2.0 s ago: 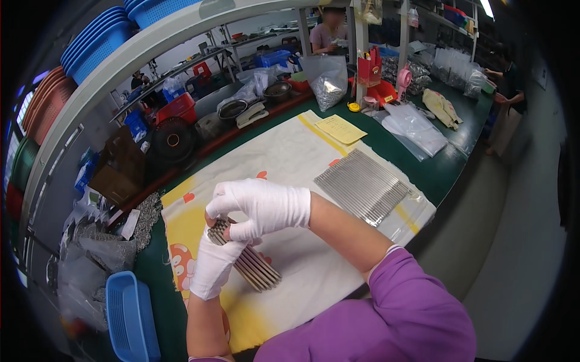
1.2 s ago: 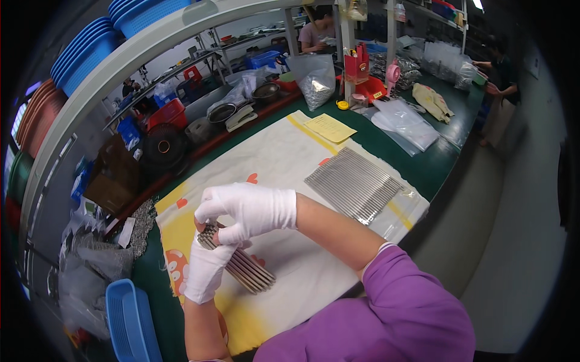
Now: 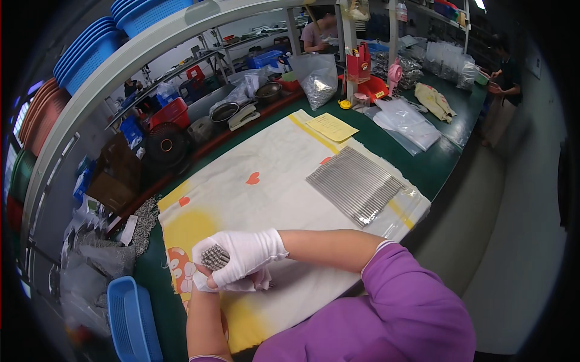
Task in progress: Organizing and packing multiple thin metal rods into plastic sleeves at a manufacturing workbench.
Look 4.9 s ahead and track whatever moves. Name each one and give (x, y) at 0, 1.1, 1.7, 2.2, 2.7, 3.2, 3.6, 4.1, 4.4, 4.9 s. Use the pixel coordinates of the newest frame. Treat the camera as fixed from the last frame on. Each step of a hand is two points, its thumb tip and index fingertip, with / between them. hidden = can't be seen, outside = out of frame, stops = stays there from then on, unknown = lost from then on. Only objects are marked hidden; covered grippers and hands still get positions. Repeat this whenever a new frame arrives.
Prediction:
bundle of thin metal rods: (232, 268) (244, 236) (270, 295) (247, 246) (275, 246) (271, 244) (266, 244) (268, 239) (266, 242) (266, 244)
left hand: (253, 266)/(247, 250) (262, 247)/(260, 247) (271, 275)/(286, 284) (234, 217)/(219, 197) (277, 219)/(284, 214) (273, 240)/(260, 173) (239, 253)/(258, 212) (261, 248)/(263, 178) (262, 244)/(260, 229) (263, 242)/(256, 232)
right hand: (214, 287)/(212, 276) (214, 220)/(217, 214) (261, 279)/(237, 275) (249, 264)/(244, 255) (262, 270)/(253, 258) (258, 265)/(260, 260) (256, 265)/(255, 256) (262, 268)/(262, 255) (267, 269)/(255, 256) (268, 269)/(260, 263)

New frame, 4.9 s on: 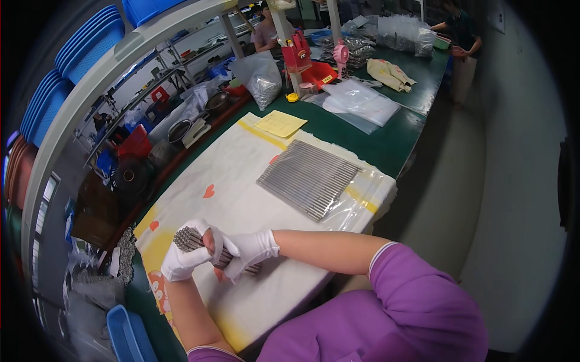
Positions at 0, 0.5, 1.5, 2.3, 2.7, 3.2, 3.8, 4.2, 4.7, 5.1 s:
bundle of thin metal rods: (219, 255) (221, 256) (224, 244) (222, 246) (222, 245) (223, 246) (229, 239) (227, 236) (213, 226) (193, 232)
left hand: (211, 253)/(205, 245) (215, 256)/(211, 248) (217, 224)/(214, 209) (221, 224)/(217, 219) (221, 212)/(222, 199) (227, 216)/(224, 198) (229, 208)/(223, 208) (237, 229)/(236, 225) (208, 201)/(205, 200) (167, 206)/(170, 216)
right hand: (230, 279)/(221, 274) (232, 281)/(220, 273) (233, 272)/(231, 264) (245, 258)/(220, 238) (205, 216)/(193, 200) (205, 216)/(196, 207) (244, 270)/(226, 263) (227, 259)/(218, 249) (219, 253)/(214, 242) (218, 264)/(190, 226)

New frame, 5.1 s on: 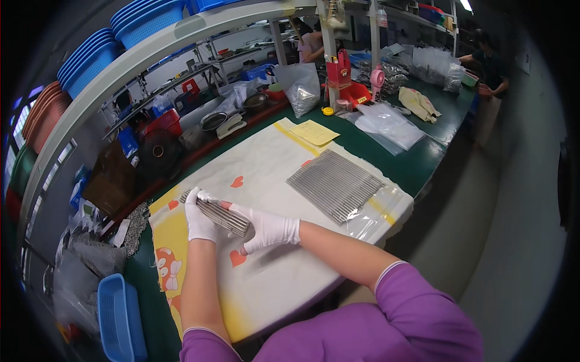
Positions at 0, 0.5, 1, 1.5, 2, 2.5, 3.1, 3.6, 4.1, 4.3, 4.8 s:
bundle of thin metal rods: (218, 214) (272, 232) (276, 188) (252, 219) (252, 216) (256, 219) stops
left hand: (196, 185)/(197, 196) (269, 194)/(278, 199) (232, 176)/(242, 177) (259, 198)/(257, 173) (251, 179)/(246, 181) (265, 188)/(255, 182) (268, 187)/(261, 171) (268, 186)/(261, 170) (267, 187)/(260, 171) (268, 186)/(261, 169) (266, 186)/(257, 178)
right hand: (239, 249)/(219, 207) (244, 240)/(254, 228) (252, 190)/(259, 182) (239, 234)/(236, 217) (260, 182)/(259, 167) (248, 191)/(240, 166) (246, 194)/(241, 176) stops

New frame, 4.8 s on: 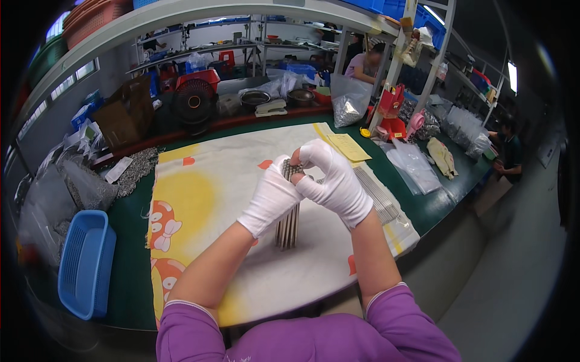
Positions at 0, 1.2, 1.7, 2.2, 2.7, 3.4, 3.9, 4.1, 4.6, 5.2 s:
right hand: (297, 179)/(298, 161) (297, 177)/(296, 159) (295, 178)/(292, 162) (298, 180)/(299, 165) (296, 181)/(296, 165) (297, 181)/(300, 165) (299, 185)/(309, 169) (302, 182)/(306, 168) (301, 179)/(302, 167) (297, 178)/(298, 167)

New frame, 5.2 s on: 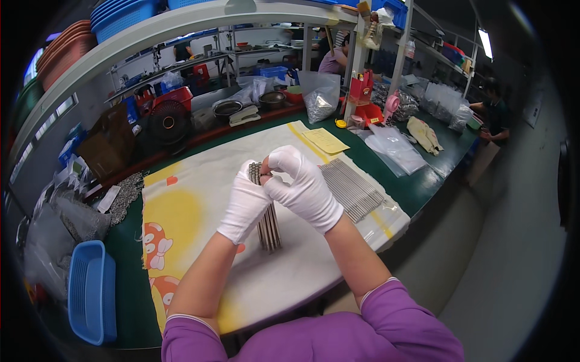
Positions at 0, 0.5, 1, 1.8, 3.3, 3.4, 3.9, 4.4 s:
bundle of thin metal rods: (266, 211) (263, 211) (253, 199) (249, 199) stops
left hand: (280, 177)/(272, 171) (276, 178)/(266, 174) (266, 177)/(260, 177) (261, 178)/(256, 178) (263, 179)/(258, 180) (259, 176)/(253, 175) (258, 172)/(250, 166) (255, 172)/(248, 167)
right hand: (269, 181)/(268, 170) (249, 239)/(245, 230) (242, 224)/(242, 218) (238, 229)/(236, 216) (242, 225)/(241, 218) (243, 228)/(244, 221) stops

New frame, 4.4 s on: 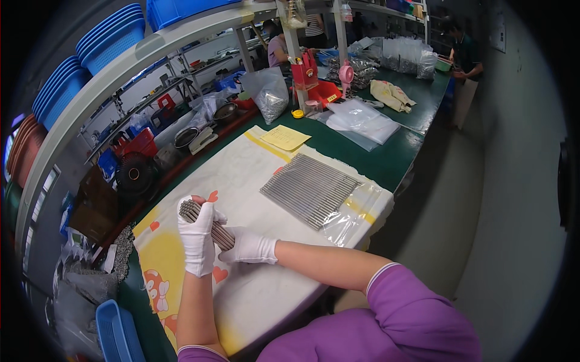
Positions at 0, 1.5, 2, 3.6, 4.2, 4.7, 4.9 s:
bundle of thin metal rods: (216, 232) (249, 227) (270, 261) (405, 254) (401, 264) (382, 243) (378, 230)
left hand: (208, 203)/(201, 199) (258, 226)/(252, 223) (284, 267)/(284, 264) (346, 218)/(342, 209) (340, 214)/(336, 211) (343, 197)/(344, 196) (350, 201)/(347, 205)
right hand: (221, 257)/(217, 248) (269, 204)/(266, 234) (279, 276)/(274, 283) (398, 268)/(396, 267) (394, 279)/(391, 276) (380, 255)/(376, 255) (376, 238)/(367, 238)

